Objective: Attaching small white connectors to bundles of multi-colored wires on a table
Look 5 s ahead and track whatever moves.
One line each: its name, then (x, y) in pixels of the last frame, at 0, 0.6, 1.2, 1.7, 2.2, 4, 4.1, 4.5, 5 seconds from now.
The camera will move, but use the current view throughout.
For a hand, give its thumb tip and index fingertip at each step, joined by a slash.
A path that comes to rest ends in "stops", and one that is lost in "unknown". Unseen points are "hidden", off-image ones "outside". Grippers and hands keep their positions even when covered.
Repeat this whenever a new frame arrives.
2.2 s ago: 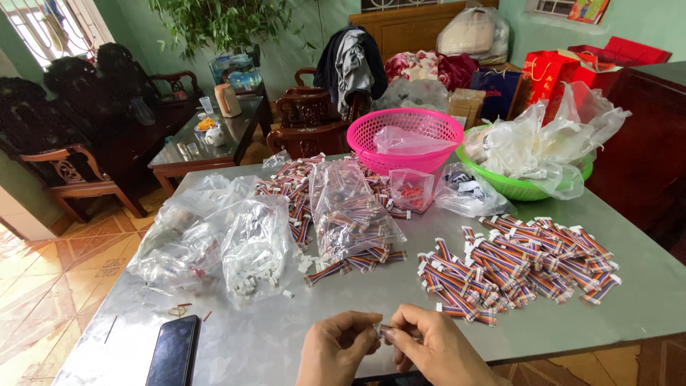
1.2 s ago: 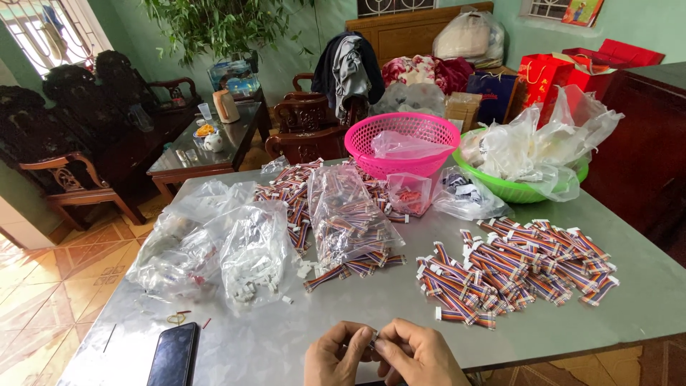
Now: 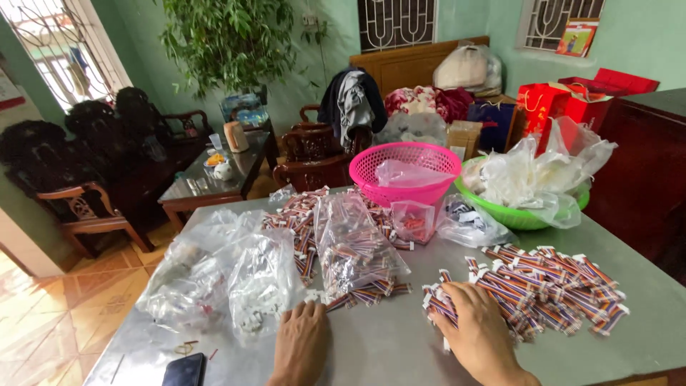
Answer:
multi-colored wire bundle: hidden (339, 301) (387, 352) (391, 360) (392, 365) (392, 373) (393, 374) stops
left hand: (320, 322)/(323, 320) (322, 335)/(331, 305) (389, 377)/(372, 338) (396, 382)/(371, 339) outside/(375, 344) outside/(381, 348) outside/(378, 348) (389, 372)/(385, 373) (388, 369)/(384, 374)
right hand: (432, 315)/(441, 288) (429, 314)/(431, 303) (383, 370)/(387, 379) (387, 363)/(387, 367) (383, 371)/(389, 378) (385, 370)/(392, 380) (385, 372)/(391, 381) (377, 377)/outside (379, 384)/outside

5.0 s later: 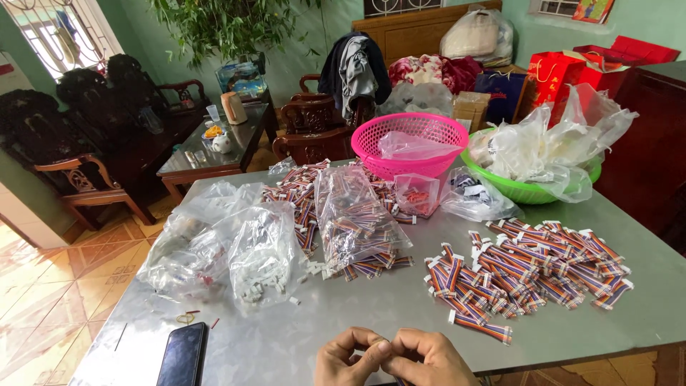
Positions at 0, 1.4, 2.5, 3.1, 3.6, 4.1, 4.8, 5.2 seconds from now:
multi-colored wire bundle: (390, 353) (406, 333) (409, 339) (409, 339) (400, 340) (398, 343) (412, 350) (400, 344)
small white connector: hidden (362, 324) (382, 330) (382, 332) (384, 336) (384, 337) stops
left hand: (388, 343)/(383, 348) (353, 324)/(359, 324) (377, 327)/(382, 322) (377, 329)/(383, 326) (379, 329)/(385, 328) (379, 333)/(384, 329) (381, 342)/(384, 334) (382, 343)/(384, 334)
right hand: (378, 358)/(397, 371) (399, 332)/(400, 343) (397, 338)/(395, 348) (397, 339)/(397, 349) (397, 338)/(404, 354) (397, 341)/(404, 357) (402, 341)/(408, 356) (398, 341)/(402, 353)

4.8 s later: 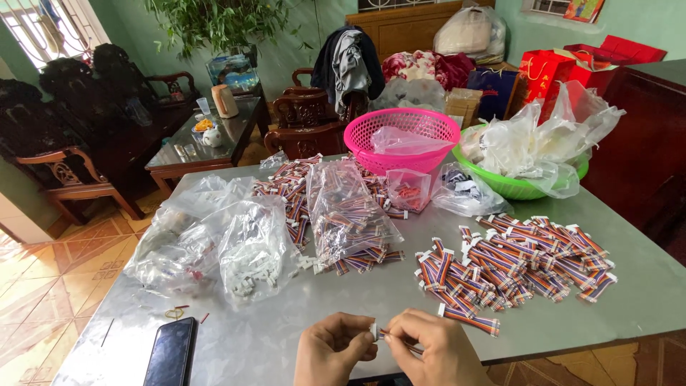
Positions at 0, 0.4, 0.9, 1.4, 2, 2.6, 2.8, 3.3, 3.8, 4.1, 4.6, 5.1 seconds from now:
multi-colored wire bundle: (401, 341) (389, 335) (388, 336) (386, 334) (393, 322) (380, 323) (378, 323) (385, 324) (388, 337) (391, 346) (384, 355) (376, 352)
small white connector: (373, 331) (373, 333) (375, 333) (374, 329) (338, 318) stops
left hand: (371, 333)/(373, 325) (372, 334)/(373, 325) (372, 333)/(375, 325) (374, 329)/(373, 328) (387, 340)/(384, 335) (390, 347)/(388, 357) (391, 349)/(387, 357) (394, 352)/(394, 356) (391, 355)/(387, 356) (385, 348)/(376, 341) (384, 345)/(380, 347) (370, 342)/(374, 350)
right hand: (391, 332)/(397, 346) (387, 332)/(391, 343) (387, 329)/(392, 339) (385, 338)/(387, 349) (393, 308)/(385, 306) (385, 341)/(385, 346) (386, 339)/(388, 347) (382, 341)/(379, 345) (380, 341)/(381, 349) (384, 338)/(382, 345) (373, 351)/(388, 369) (372, 350)/(373, 361)

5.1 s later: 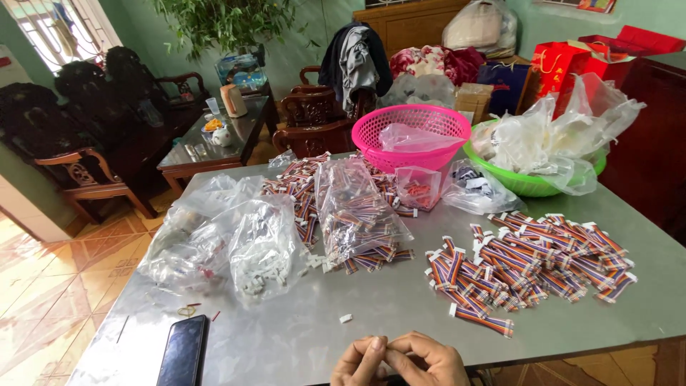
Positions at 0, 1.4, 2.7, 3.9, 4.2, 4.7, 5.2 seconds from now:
multi-colored wire bundle: (385, 352) (415, 333) (405, 336) (410, 339) (405, 336) (397, 338) (389, 334)
small white connector: (345, 318) (383, 322) (388, 332) (383, 330) stops
left hand: (379, 342)/(383, 350) (377, 320)/(383, 313) (383, 337)/(388, 324) (380, 330)/(385, 322) (381, 332)/(386, 324) (373, 324)/(379, 333) (380, 326)/(384, 337)
right hand: (381, 349)/(382, 361) (402, 330)/(395, 333) (401, 335)/(409, 351) (394, 341)/(401, 351) (395, 342)/(399, 351) (384, 342)/(388, 345) (389, 335)/(390, 346)

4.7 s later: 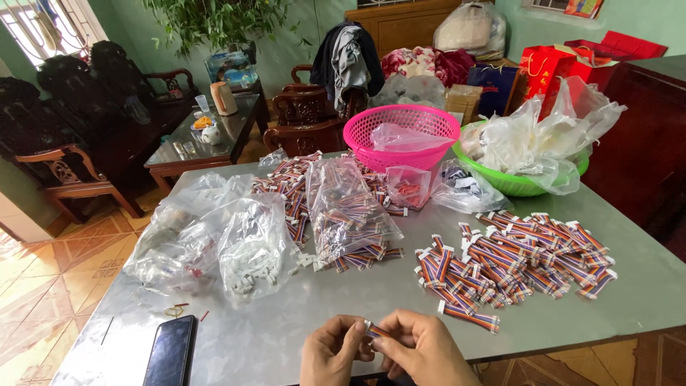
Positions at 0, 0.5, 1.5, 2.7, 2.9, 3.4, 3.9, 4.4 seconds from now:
left hand: (362, 322)/(368, 331) (370, 324)/(373, 335) (367, 316)/(366, 335) (369, 318)/(369, 340) (366, 316)/(367, 337) (371, 328)/(371, 312) (369, 327)/(376, 317) (367, 323)/(369, 340)

